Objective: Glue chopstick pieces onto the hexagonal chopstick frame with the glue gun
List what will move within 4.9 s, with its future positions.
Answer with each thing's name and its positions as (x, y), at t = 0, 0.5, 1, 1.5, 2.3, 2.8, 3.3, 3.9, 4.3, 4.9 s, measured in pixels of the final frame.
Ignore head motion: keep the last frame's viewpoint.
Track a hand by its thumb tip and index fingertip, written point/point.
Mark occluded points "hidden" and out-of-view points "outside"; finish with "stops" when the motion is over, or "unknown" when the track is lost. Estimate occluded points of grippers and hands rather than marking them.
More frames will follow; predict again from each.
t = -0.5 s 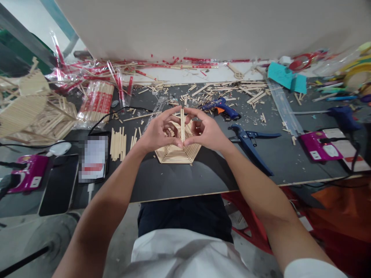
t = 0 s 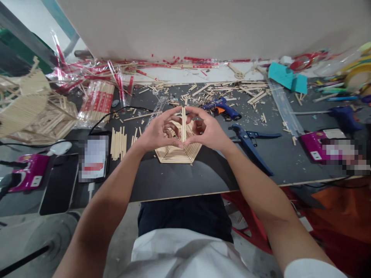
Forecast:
glued strip of chopstick pieces: (183, 125) (183, 125) (183, 126) (184, 123) (177, 125) (175, 119) (178, 117) (182, 112) (184, 115) (184, 116)
single chopstick piece: (185, 126) (185, 126) (185, 127) (185, 125) (180, 134) stops
left hand: (185, 149)/(185, 108) (185, 149)/(186, 110) (185, 147)/(184, 108) (173, 114)/(173, 110) (177, 121)/(177, 120) (169, 109)/(166, 113) (169, 109)/(165, 113) (173, 117)/(166, 117) (173, 120)/(169, 118) (173, 121)/(170, 120)
right hand: (184, 145)/(183, 109) (182, 146)/(182, 110) (182, 145)/(182, 109) (183, 143)/(183, 108) (180, 148)/(175, 116) (180, 139)/(180, 118) (187, 124)/(189, 120) (188, 122)/(194, 115) (190, 118)/(197, 112) (196, 115)/(197, 115)

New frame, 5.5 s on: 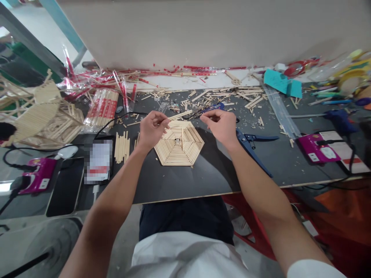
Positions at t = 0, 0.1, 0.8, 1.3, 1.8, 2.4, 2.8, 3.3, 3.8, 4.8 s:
glued strip of chopstick pieces: (180, 115) (179, 114) (180, 114) (180, 113) (181, 115) (183, 120) (180, 117) (172, 120) (167, 118) (169, 123)
left hand: (169, 121)/(165, 121) (169, 120)/(165, 120) (168, 120)/(164, 119) (169, 120)/(165, 119) (169, 120)/(166, 119) (173, 121)/(171, 120) (174, 117)/(172, 116) (174, 119)/(174, 117) (167, 110)/(168, 115) (173, 115)/(173, 120)
right hand: (200, 116)/(201, 117) (197, 119)/(200, 120) (195, 118)/(195, 121) (193, 120)/(198, 124) (194, 123)/(199, 123) (191, 124)/(191, 119) (191, 123)/(190, 123) (184, 129)/(184, 128) (184, 133)/(181, 135) (192, 121)/(195, 126)

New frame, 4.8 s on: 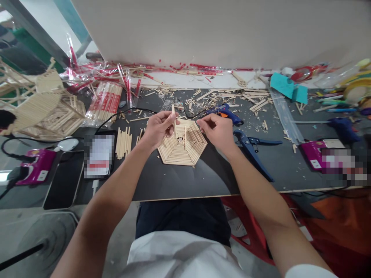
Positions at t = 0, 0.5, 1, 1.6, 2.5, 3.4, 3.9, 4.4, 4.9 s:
glued strip of chopstick pieces: (174, 120) (179, 122) (182, 122) (177, 121) (175, 121) (177, 126) (178, 129) stops
blue glue gun with orange trigger: (224, 111) (224, 111) (224, 111) (224, 111) (231, 101) (204, 115) stops
left hand: (178, 113)/(177, 118) (182, 120)/(179, 118) (185, 125)/(186, 123) (180, 119)/(180, 120) (177, 117)/(175, 123) (179, 122)/(181, 126) (179, 126)/(182, 131) stops
right hand: (197, 120)/(200, 125) (182, 132)/(185, 121) (184, 134)/(189, 133) (213, 114)/(215, 113) (222, 111)/(229, 107) (206, 125)/(206, 118) (204, 127)/(207, 124) (203, 126)/(206, 124) (204, 125)/(205, 121)

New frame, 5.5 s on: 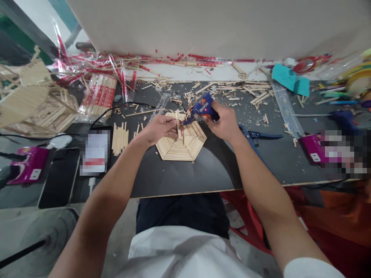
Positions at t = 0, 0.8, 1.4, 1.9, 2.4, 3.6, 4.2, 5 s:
blue glue gun with orange trigger: (203, 107) (205, 105) (207, 103) (209, 102) (210, 100) (218, 104) (222, 105) (223, 95)
left hand: (179, 123)/(182, 128) (180, 125)/(182, 128) (180, 125)/(182, 125) (181, 125)/(183, 126) (181, 125)/(185, 126) (181, 122)/(183, 122) stops
right hand: (203, 117)/(205, 113) (207, 114)/(208, 111) (206, 113)/(209, 110) (205, 111)/(209, 108) (207, 109)/(209, 104) (215, 111)/(221, 102) (183, 152)/(188, 136) (222, 102)/(222, 101)

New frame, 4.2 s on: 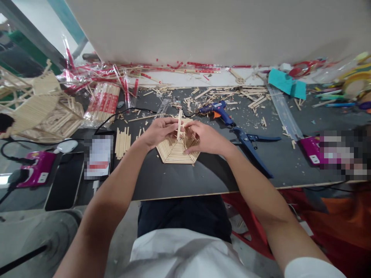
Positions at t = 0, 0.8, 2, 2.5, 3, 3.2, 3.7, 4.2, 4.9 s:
blue glue gun with orange trigger: (219, 110) (220, 100) (207, 105) (210, 103) (214, 101) (212, 102) (210, 106) (210, 105) (212, 113)
right hand: (184, 155)/(188, 140) (220, 107)/(220, 105) (207, 112)/(210, 115) (209, 111)/(210, 110) (205, 114)/(212, 109) (205, 116)/(211, 111) (208, 117)/(209, 112) (209, 117)/(209, 110) (204, 118)/(208, 111)

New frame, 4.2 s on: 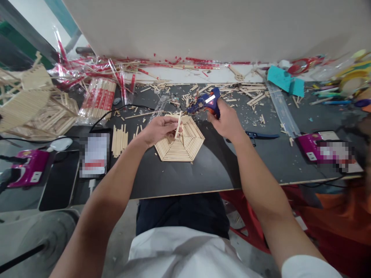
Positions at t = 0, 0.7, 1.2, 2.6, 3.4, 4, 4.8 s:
single chopstick piece: (183, 137) (183, 137) (183, 138) (181, 125) stops
blue glue gun with orange trigger: (209, 101) (212, 110) (216, 109) stops
right hand: (208, 114)/(207, 107) (203, 115)/(207, 107) (184, 150)/(179, 131) (176, 141)/(180, 106) (178, 141)/(181, 107) stops

